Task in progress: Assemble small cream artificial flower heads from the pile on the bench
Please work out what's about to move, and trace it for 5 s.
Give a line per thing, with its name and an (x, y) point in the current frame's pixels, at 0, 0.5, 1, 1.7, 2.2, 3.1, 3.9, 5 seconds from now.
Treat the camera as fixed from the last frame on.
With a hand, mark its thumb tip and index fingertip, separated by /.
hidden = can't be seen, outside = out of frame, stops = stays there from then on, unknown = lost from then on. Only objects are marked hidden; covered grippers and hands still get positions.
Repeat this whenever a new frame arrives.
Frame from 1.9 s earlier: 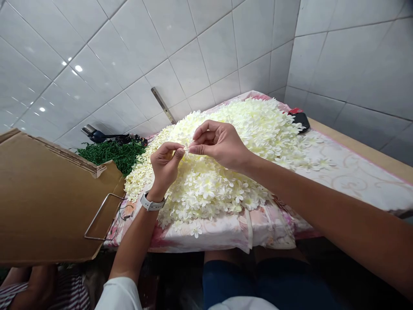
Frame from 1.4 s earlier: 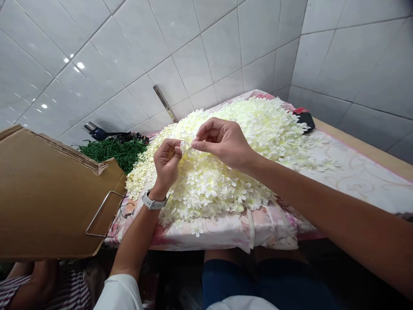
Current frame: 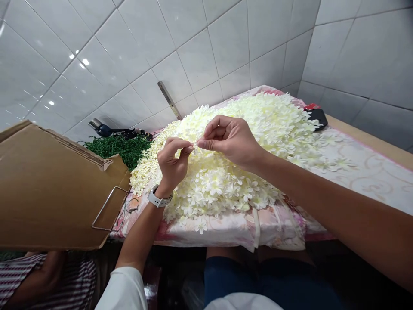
small white fabric flower head: (195, 145) (193, 142) (200, 133) (197, 146) (199, 148) (196, 146) (194, 141) (192, 146)
left hand: (192, 146)/(194, 147) (182, 140)/(183, 144) (175, 134)/(168, 128) (194, 147)/(192, 145) (198, 151)/(198, 145) (196, 148)/(193, 145) (191, 146)/(190, 145) (191, 147)/(193, 144)
right hand: (194, 151)/(207, 137) (194, 145)/(208, 134) (198, 132)/(213, 128) (194, 149)/(210, 138) (194, 155)/(211, 145) (191, 153)/(203, 144) (190, 149)/(202, 136) (190, 155)/(203, 133)

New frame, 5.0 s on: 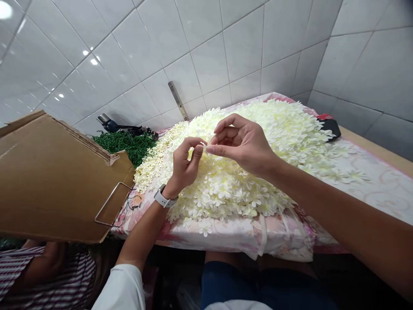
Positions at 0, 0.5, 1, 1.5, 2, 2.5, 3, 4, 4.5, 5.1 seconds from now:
small white fabric flower head: (205, 146) (207, 140) (204, 150) (205, 150) (206, 144) (206, 141) (212, 135) (210, 147) (209, 148) (207, 144)
left hand: (203, 147)/(205, 144) (204, 149)/(200, 142) (200, 147)/(203, 149) (203, 150)/(204, 150) (204, 148)/(203, 144) (198, 142)/(198, 143) (190, 135)/(180, 129) (208, 152)/(210, 148) (208, 152)/(209, 149) (207, 148)/(207, 143)
right hand: (204, 155)/(218, 134) (207, 150)/(215, 130) (205, 158)/(211, 133) (207, 159)/(212, 140) (203, 150)/(212, 138) (206, 140)/(218, 136) (213, 133)/(224, 128) (207, 148)/(221, 140) (207, 148)/(221, 141) (206, 145)/(212, 141)

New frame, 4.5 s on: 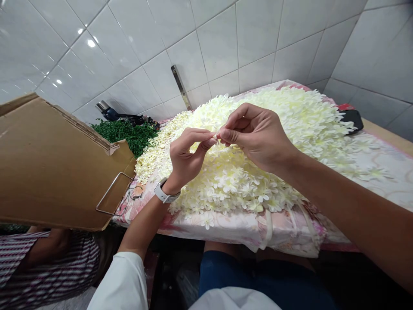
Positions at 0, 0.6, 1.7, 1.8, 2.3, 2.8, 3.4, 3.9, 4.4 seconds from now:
small white fabric flower head: (216, 138) (214, 133) (211, 133) (212, 134) (213, 136) (224, 136) (221, 137) (220, 133) (214, 138)
left hand: (214, 142)/(216, 138) (213, 138)/(213, 132) (207, 133)/(204, 127) (210, 134)/(207, 128) (209, 143)/(209, 138) (186, 124)/(195, 128) (201, 136)/(208, 141) (191, 150)/(186, 161) (201, 148)/(202, 145)
right hand: (215, 137)/(230, 129) (213, 134)/(220, 129) (209, 140)/(221, 130) (210, 142)/(217, 132) (209, 140)/(211, 128) (212, 127)/(228, 125) (214, 128)/(220, 127) (208, 143)/(219, 122) (208, 145)/(219, 129)

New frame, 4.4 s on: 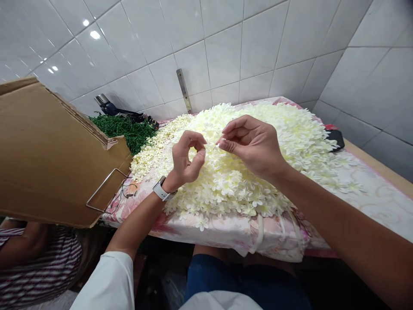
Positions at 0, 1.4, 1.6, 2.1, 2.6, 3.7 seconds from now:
small white fabric flower head: (219, 141) (222, 136) (222, 125) hidden hidden hidden
left hand: (204, 150)/(206, 147) (196, 130)/(194, 130) (194, 123)/(187, 118) (153, 132)/(155, 139) (159, 148)/(160, 151) (154, 138)/(147, 133)
right hand: (214, 148)/(224, 134) (219, 137)/(229, 130) (219, 125)/(229, 118) (214, 198)/(209, 197) (205, 264)/(198, 261) (210, 254)/(209, 269)

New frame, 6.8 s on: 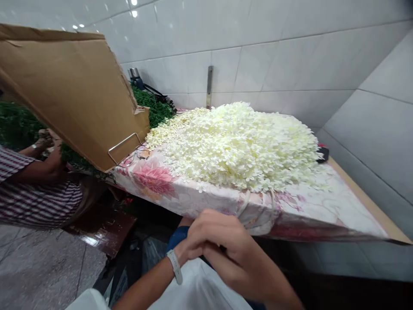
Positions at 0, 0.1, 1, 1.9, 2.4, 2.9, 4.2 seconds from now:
right hand: (203, 240)/(182, 255) (214, 235)/(205, 237) (220, 232)/(221, 235) (221, 233)/(223, 238) (219, 239)/(223, 243) (220, 233)/(224, 236) (219, 233)/(222, 235)

